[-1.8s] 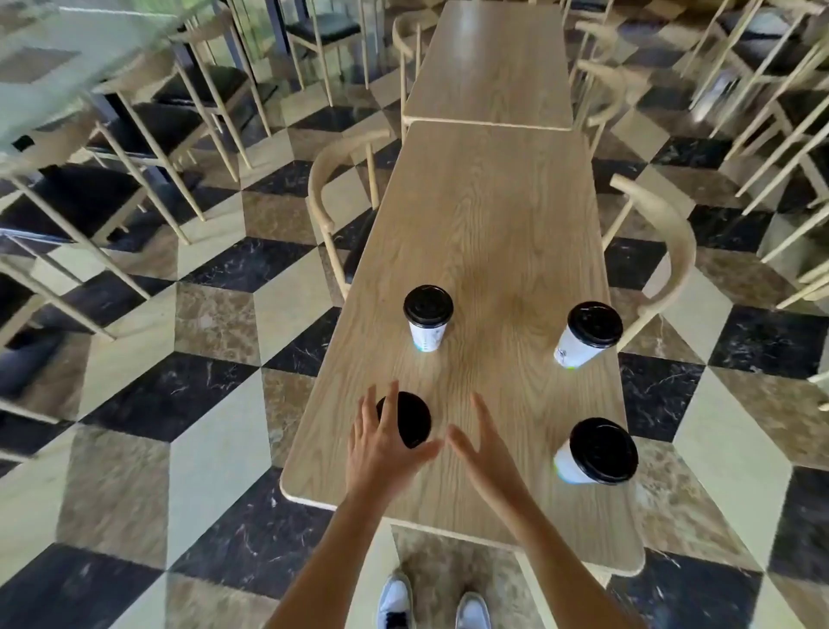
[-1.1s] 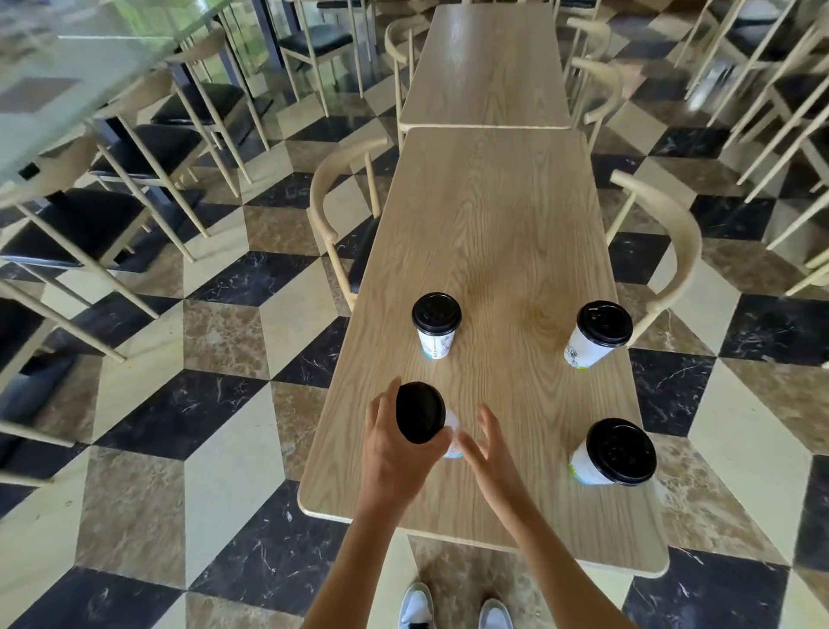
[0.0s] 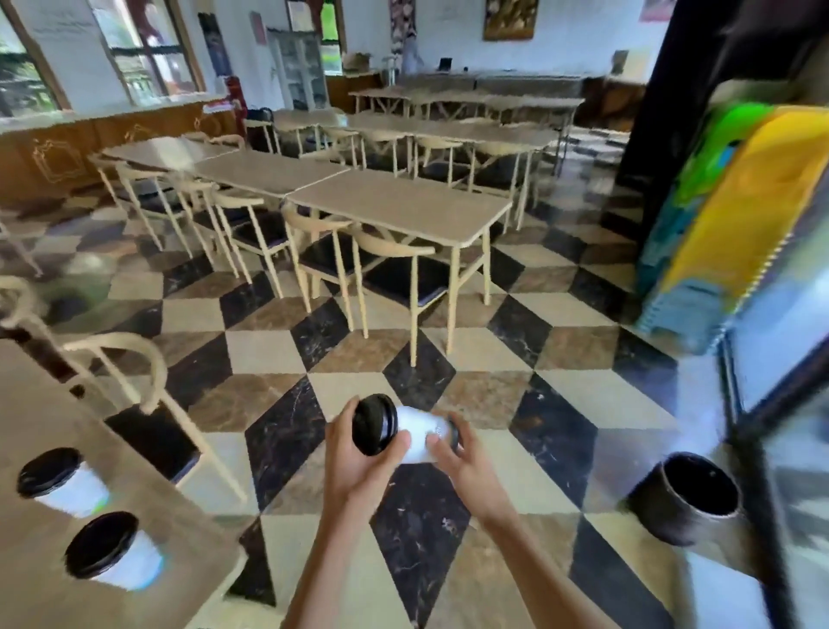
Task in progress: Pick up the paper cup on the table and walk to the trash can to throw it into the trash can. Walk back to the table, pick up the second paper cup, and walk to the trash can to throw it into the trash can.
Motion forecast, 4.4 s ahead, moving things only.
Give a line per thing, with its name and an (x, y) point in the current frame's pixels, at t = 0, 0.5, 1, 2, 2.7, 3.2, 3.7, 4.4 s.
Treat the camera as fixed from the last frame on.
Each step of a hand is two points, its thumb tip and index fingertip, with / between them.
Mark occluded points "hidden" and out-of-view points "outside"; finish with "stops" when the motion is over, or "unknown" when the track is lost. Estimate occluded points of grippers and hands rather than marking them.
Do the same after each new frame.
white paper cup with black lid: (402, 431) (698, 403) (792, 396) (702, 482) (697, 485) (697, 485) hidden hidden
left hand: (409, 434)/(366, 395) (734, 396)/(702, 360) (825, 371)/(799, 348) (719, 454)/(704, 443) (727, 439)/(711, 426) (819, 300)/(797, 284) (814, 202)/(788, 178) (589, 247)/(553, 224)
right hand: (426, 430)/(444, 410) (741, 410)/(748, 412) outside (729, 468)/(739, 483) (748, 454)/(758, 462) outside outside (592, 234)/(574, 212)

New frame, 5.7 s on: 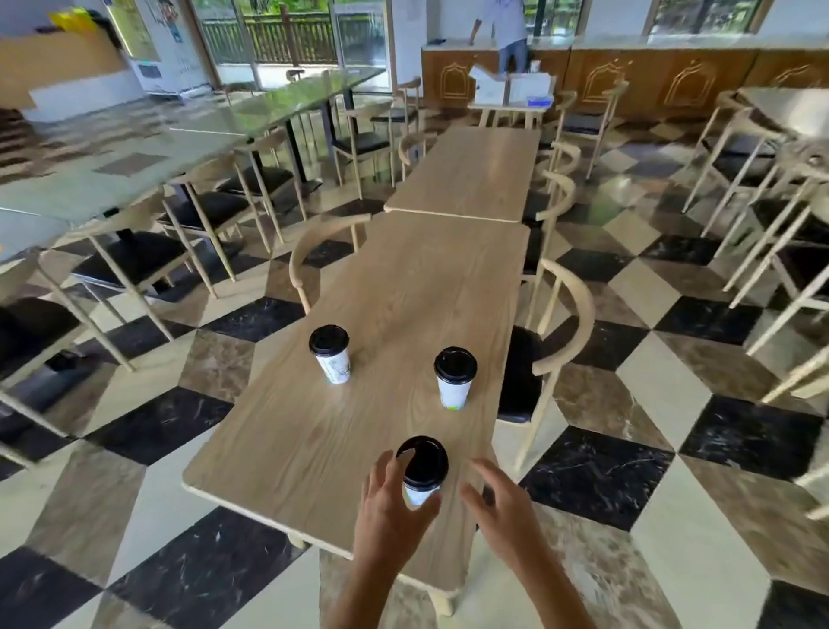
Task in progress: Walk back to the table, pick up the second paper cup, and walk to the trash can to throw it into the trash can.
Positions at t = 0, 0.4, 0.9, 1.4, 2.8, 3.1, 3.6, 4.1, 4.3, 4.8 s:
white paper cup with black lid: (422, 471) (428, 470) (425, 440) (505, 493) hidden hidden hidden outside outside outside
left hand: (440, 499)/(414, 452) (448, 483)/(434, 435) (424, 429)/(415, 398) (505, 490)/(497, 450) unknown
right hand: (463, 488)/(469, 461) (457, 466)/(468, 447) (450, 447)/(469, 430) (531, 511)/(568, 501) unknown

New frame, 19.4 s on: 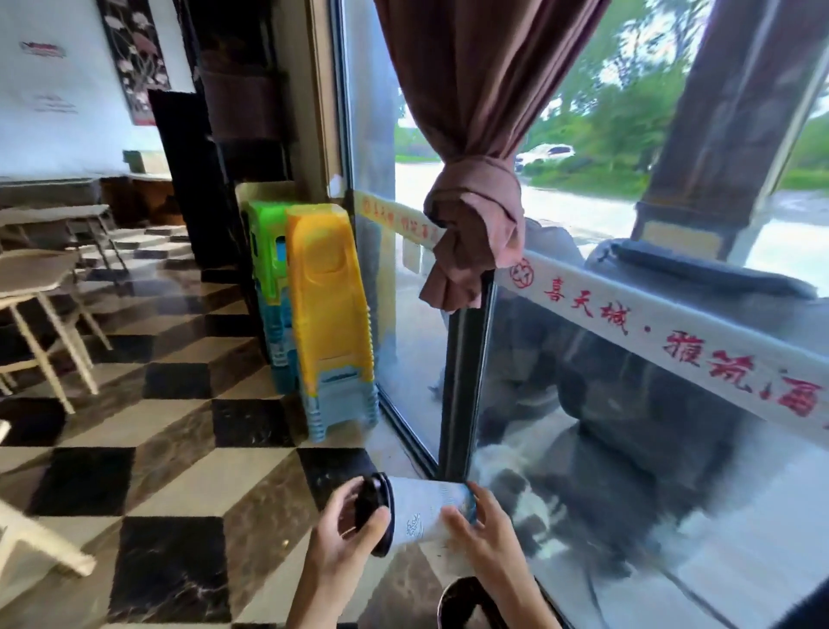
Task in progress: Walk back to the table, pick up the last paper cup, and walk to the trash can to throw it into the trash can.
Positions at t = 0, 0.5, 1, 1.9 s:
white paper cup with black lid: (414, 512) (488, 453) (485, 545) (486, 598)
left hand: (390, 518)/(372, 485) (469, 439)/(460, 422) (468, 531)/(464, 520) (458, 581)/(450, 570)
right hand: (439, 513)/(460, 485) (507, 456)/(523, 442) (500, 544)/(512, 541) (490, 595)/(502, 588)

